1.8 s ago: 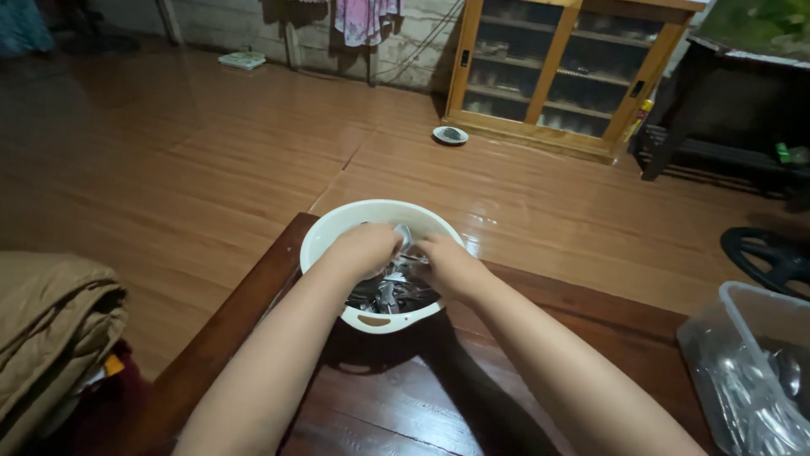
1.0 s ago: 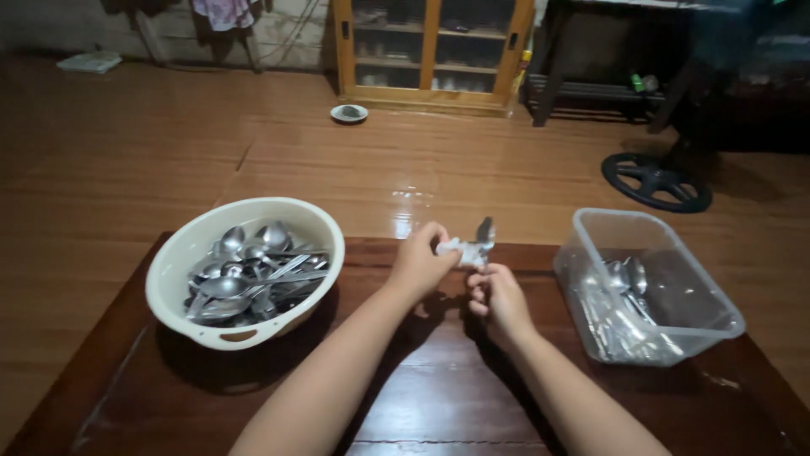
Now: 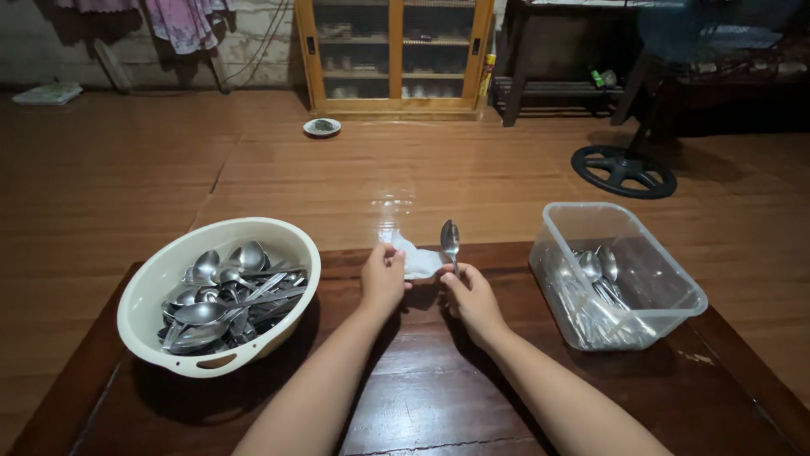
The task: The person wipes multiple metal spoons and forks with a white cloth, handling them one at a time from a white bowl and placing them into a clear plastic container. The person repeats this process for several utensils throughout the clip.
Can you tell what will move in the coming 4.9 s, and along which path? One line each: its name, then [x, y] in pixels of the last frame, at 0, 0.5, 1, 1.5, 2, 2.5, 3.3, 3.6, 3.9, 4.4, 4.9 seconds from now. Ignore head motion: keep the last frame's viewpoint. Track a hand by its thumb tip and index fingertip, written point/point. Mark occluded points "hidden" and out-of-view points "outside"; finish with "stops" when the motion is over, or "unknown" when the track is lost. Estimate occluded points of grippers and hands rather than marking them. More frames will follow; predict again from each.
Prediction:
white cloth: [416, 260] [425, 254] [422, 260] [420, 262] [420, 265] [409, 259] [427, 269] [417, 259] [433, 284] [417, 269] [409, 257]
metal spoon: [453, 257] [437, 274] [427, 277] [429, 288] [429, 288] [428, 280] [420, 274] [424, 275] [435, 290] [432, 286] [424, 280]
left hand: [399, 252]/[398, 252] [422, 265]/[416, 257] [421, 256]/[417, 253] [431, 265]/[420, 263] [436, 269]/[424, 268] [407, 260]/[396, 247] [435, 269]/[428, 273] [424, 266]/[415, 259] [416, 284]/[415, 290] [419, 263]/[414, 276] [414, 258]/[406, 257]
right hand: [445, 276]/[443, 271] [439, 291]/[428, 281] [432, 296]/[419, 288] [432, 297]/[420, 293] [435, 298]/[420, 295] [436, 296]/[423, 291] [438, 297]/[425, 294] [441, 291]/[428, 288] [454, 318]/[443, 293] [441, 291]/[436, 278] [435, 293]/[434, 271]

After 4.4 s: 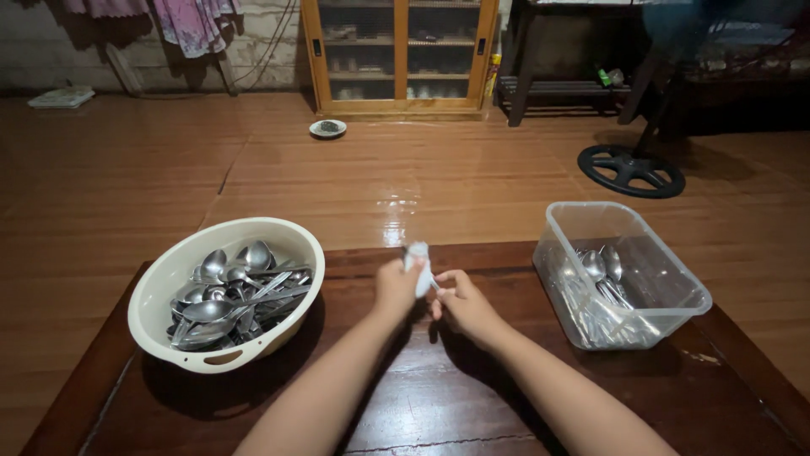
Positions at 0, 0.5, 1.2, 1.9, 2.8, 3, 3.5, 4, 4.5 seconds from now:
white cloth: [419, 269] [410, 256] [432, 285] [426, 289] [426, 275] [427, 285] [446, 303] [401, 256] [426, 258]
metal spoon: [433, 285] [425, 279] [457, 272] [453, 279] [450, 272] [451, 276] [472, 269] [440, 290] [437, 287]
left hand: [420, 263]/[416, 275] [415, 257]/[408, 256] [427, 288]/[427, 295] [424, 293]/[422, 300] [419, 279]/[408, 278] [429, 283]/[415, 299] [447, 295]/[450, 304] [411, 260]/[402, 242] [409, 263]/[419, 235]
right hand: [442, 290]/[437, 277] [435, 292]/[435, 270] [480, 248]/[470, 251] [477, 259]/[471, 257] [473, 262]/[469, 260] [471, 261]/[465, 255] [486, 254]/[471, 258] [439, 289]/[425, 284] [443, 290]/[428, 291]

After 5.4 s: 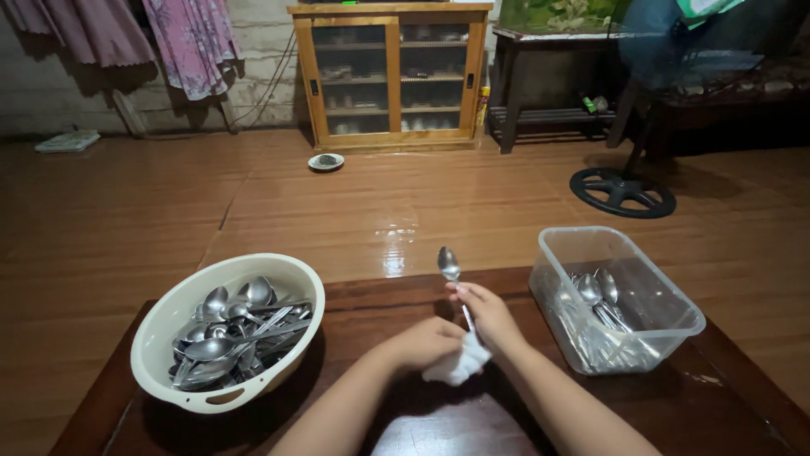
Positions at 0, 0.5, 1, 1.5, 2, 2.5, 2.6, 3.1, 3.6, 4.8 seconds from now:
white cloth: [461, 362] [474, 281] hidden hidden hidden hidden hidden [224, 260] [400, 266] [450, 292]
metal spoon: [461, 298] [589, 232] [578, 293] hidden hidden hidden hidden hidden hidden hidden
left hand: [452, 350]/[470, 358] [466, 291]/[474, 270] [580, 285]/[572, 296] [584, 284]/[580, 292] [319, 255]/[325, 254] [256, 340]/[255, 334] [254, 341]/[254, 336] [220, 288]/[226, 249] [387, 265]/[404, 256] [439, 301]/[446, 289]
right hand: [463, 292]/[449, 286] [585, 244]/[583, 222] [575, 320]/[574, 309] [577, 301]/[580, 301] [570, 246]/[572, 235] [291, 321]/[278, 315] [279, 327]/[274, 324] [297, 290]/[296, 276] [456, 326]/[444, 312] [459, 319]/[456, 288]

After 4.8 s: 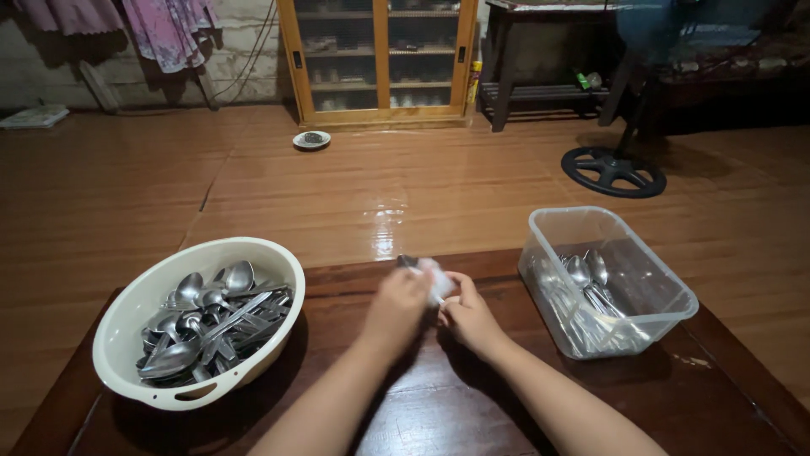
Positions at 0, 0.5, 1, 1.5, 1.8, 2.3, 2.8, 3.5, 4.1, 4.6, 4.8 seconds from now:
white cloth: [435, 280] [407, 266] [405, 268] [398, 254] [386, 260] [416, 276] [390, 265] [426, 315] [425, 315] [435, 325] [440, 315]
metal spoon: [429, 281] [426, 290] [426, 285] [418, 291] [412, 293] [414, 282] [410, 290] [449, 285] [450, 291] [463, 288] [459, 274]
left hand: [424, 289]/[431, 277] [390, 270]/[406, 254] [390, 267]/[404, 255] [388, 264]/[399, 257] [376, 264]/[382, 250] [408, 277]/[413, 286] [386, 268]/[385, 272] [430, 312]/[430, 317] [413, 311]/[404, 315] [431, 313]/[431, 322] [436, 304]/[439, 311]
right hand: [444, 307]/[442, 275] [440, 307]/[432, 295] [449, 307]/[438, 289] [434, 303]/[425, 296] [432, 305]/[422, 300] [428, 309]/[424, 301] [429, 311]/[426, 303] [467, 273]/[463, 274] [473, 284]/[470, 279] [484, 275]/[479, 272] [445, 285]/[434, 282]

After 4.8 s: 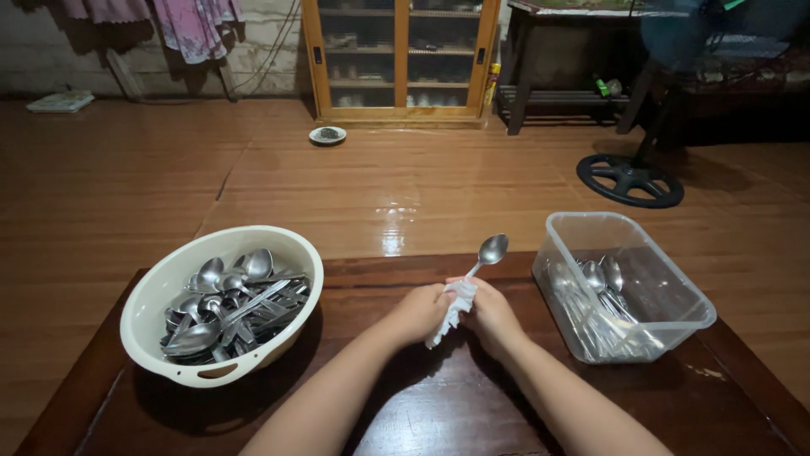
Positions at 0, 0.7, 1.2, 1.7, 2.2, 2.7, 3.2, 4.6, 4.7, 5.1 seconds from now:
white cloth: [454, 309] [444, 274] hidden hidden hidden hidden [225, 300] [445, 280] [450, 276] [454, 274]
metal spoon: [475, 270] [577, 216] [589, 250] hidden hidden hidden hidden hidden hidden hidden
metal spoon: hidden hidden hidden hidden hidden hidden hidden [452, 305] [442, 283] [448, 292]
left hand: [451, 298]/[453, 305] [443, 289]/[431, 263] [580, 289]/[600, 276] [574, 289]/[574, 290] [482, 272]/[478, 269] [215, 290]/[214, 294] [222, 304]/[225, 304] [429, 276]/[441, 270] [454, 288]/[447, 281] [444, 281]/[448, 281]
right hand: [461, 280]/[449, 276] [568, 229]/[562, 224] [594, 277]/[592, 271] [583, 303]/[584, 294] [599, 265]/[601, 264] [400, 281]/[389, 259] [254, 301]/[249, 297] [457, 308]/[444, 299] [458, 308]/[446, 299] [458, 302]/[444, 285]

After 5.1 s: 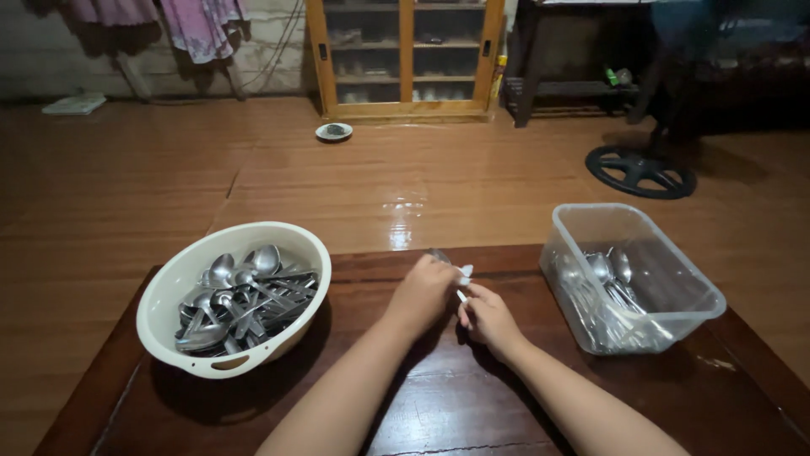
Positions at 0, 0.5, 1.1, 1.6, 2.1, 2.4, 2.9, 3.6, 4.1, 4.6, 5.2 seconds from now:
white cloth: [464, 274] [437, 253] [427, 242] [409, 241] [450, 282] [442, 264] [412, 248] [431, 262] [394, 239] [384, 233] [440, 280]
metal spoon: [458, 291] [445, 289] [443, 282] [459, 261] [483, 250] [506, 248] [447, 267] [442, 288] [419, 278] [422, 271] [461, 272]
left hand: [455, 280]/[458, 280] [436, 263]/[434, 267] [427, 255]/[436, 249] [406, 240]/[404, 243] [454, 263]/[444, 256] [448, 281]/[436, 268] [436, 252]/[421, 257] [428, 259]/[425, 252] [394, 256]/[379, 231] [385, 239]/[381, 237] [428, 274]/[430, 279]
right hand: [469, 301]/[454, 284] [460, 305]/[443, 285] [458, 301]/[442, 281] [468, 285]/[458, 265] [458, 283]/[476, 278] [477, 270]/[496, 275] [453, 288]/[444, 288] [447, 299]/[434, 296] [444, 293]/[438, 315] [445, 286]/[447, 312] [467, 286]/[469, 243]

